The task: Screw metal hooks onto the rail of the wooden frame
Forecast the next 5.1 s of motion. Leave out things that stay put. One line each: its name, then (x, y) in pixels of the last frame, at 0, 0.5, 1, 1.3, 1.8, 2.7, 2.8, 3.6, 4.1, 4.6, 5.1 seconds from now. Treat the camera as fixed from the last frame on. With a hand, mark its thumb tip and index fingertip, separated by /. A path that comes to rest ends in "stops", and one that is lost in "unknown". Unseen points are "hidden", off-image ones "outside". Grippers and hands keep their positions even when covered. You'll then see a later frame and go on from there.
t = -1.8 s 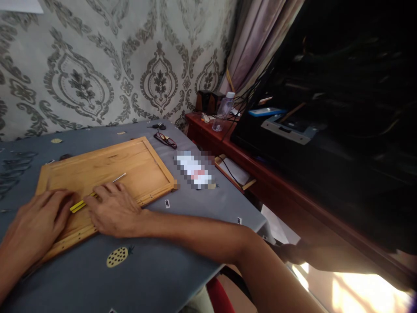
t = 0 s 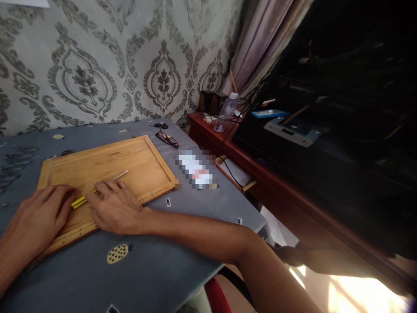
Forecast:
yellow-handled screwdriver: (94, 192) (95, 193) (96, 201) (96, 201) (96, 200) (96, 200) (96, 200) (95, 201) (117, 184) (133, 181) (126, 177)
right hand: (91, 206)/(91, 199) (91, 206)/(90, 199) (91, 207)/(96, 202) (91, 207)/(96, 203) (91, 207)/(96, 203) (90, 208)/(96, 203) (90, 208)/(96, 203) (100, 202)/(94, 202) (125, 184)/(114, 185) (140, 183)/(130, 187) (129, 188)/(128, 187)

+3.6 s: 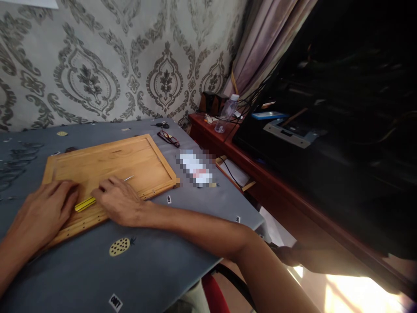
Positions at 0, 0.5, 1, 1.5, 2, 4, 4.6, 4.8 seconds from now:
yellow-handled screwdriver: (99, 196) (121, 180) (136, 177) (131, 173) (133, 175) hidden (127, 176) (119, 179)
silver metal hook: hidden hidden hidden hidden outside hidden (21, 202) (42, 206)
left hand: (76, 192)/(77, 189) (76, 192)/(77, 188) (76, 192)/(77, 189) (76, 190)/(78, 189) (58, 193)/(52, 181) unknown
right hand: (103, 197)/(97, 197) (128, 180)/(117, 182) (142, 180)/(132, 184) (131, 185)/(130, 184) (132, 181)/(132, 182) unknown

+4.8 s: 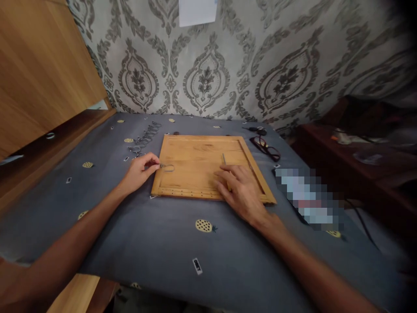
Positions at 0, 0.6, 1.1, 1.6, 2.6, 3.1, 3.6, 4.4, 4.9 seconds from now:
silver metal hook: (167, 168) (172, 188) (167, 195) (166, 193) (154, 197) (157, 198) (157, 202) (153, 192) (137, 167)
left hand: (161, 166)/(160, 160) (173, 179)/(172, 177) (165, 180)/(170, 179) (164, 205)/(169, 182) (156, 187)/(157, 193) (157, 189)/(158, 190) (158, 194)/(158, 197) (152, 186)/(155, 187) (136, 166)/(135, 160)
right hand: (217, 181)/(214, 177) (182, 198)/(178, 200) (163, 204)/(164, 210) (165, 204)/(165, 209) (155, 209)/(155, 214) (157, 212)/(156, 215) (157, 212)/(157, 216) (156, 201)/(156, 207) (152, 175)/(143, 178)

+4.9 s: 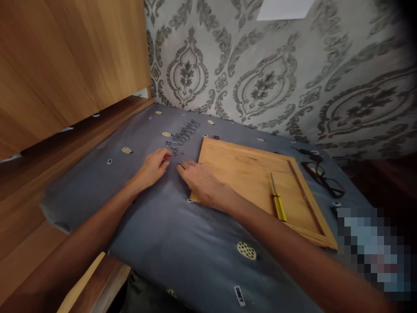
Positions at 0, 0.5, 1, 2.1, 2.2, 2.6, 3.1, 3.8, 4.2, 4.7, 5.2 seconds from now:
silver metal hook: (180, 165) (207, 194) (204, 203) stops
left hand: (174, 163)/(172, 155) (186, 172)/(183, 167) (192, 207)/(209, 194) (203, 210)/(205, 194) stops
right hand: (191, 177)/(179, 177) (208, 200)/(207, 208) (202, 214)/(200, 219) (208, 208)/(203, 217) (208, 208)/(203, 218) (208, 210)/(202, 218) (208, 211)/(204, 218) (207, 211)/(203, 215) (213, 212)/(205, 212) (210, 211)/(202, 200) (213, 209)/(200, 200)

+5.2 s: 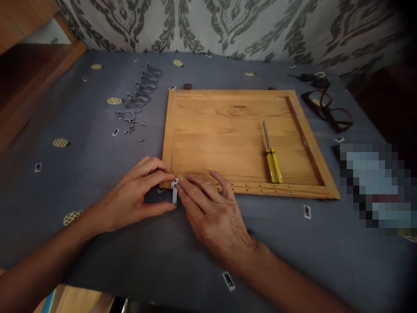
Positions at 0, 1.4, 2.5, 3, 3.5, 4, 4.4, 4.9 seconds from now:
left hand: (174, 202)/(178, 181) (173, 205)/(172, 185) (174, 204)/(174, 184) (174, 204)/(174, 186) (163, 185)/(165, 170) (138, 141)/(141, 136) (137, 142)/(141, 147) (133, 147)/(132, 150)

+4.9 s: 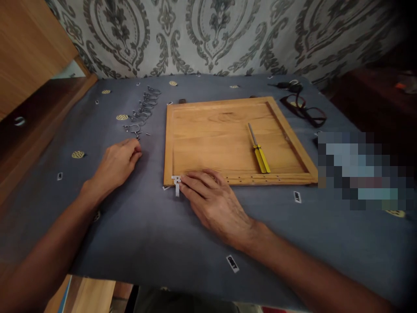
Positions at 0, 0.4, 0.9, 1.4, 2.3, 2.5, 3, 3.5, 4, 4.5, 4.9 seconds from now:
small metal screw: hidden (168, 168) (179, 177) stops
left hand: (140, 153)/(140, 156) (168, 167)/(166, 168) (178, 176)/(176, 179) (181, 175)/(179, 178) (177, 176)/(179, 177) (176, 174)/(177, 177) (178, 176)/(179, 179) (174, 177)/(178, 171) (179, 198)/(178, 177) (177, 196)/(176, 181) (179, 197)/(177, 182)
right hand: (187, 195)/(176, 187) (187, 194)/(177, 186) (189, 193)/(178, 186) (187, 193)/(179, 186) (188, 194)/(177, 186) (188, 194)/(177, 186) (188, 194)/(177, 186) (188, 194)/(177, 186) (187, 194)/(177, 187) (189, 194)/(177, 187) (212, 175)/(197, 168)

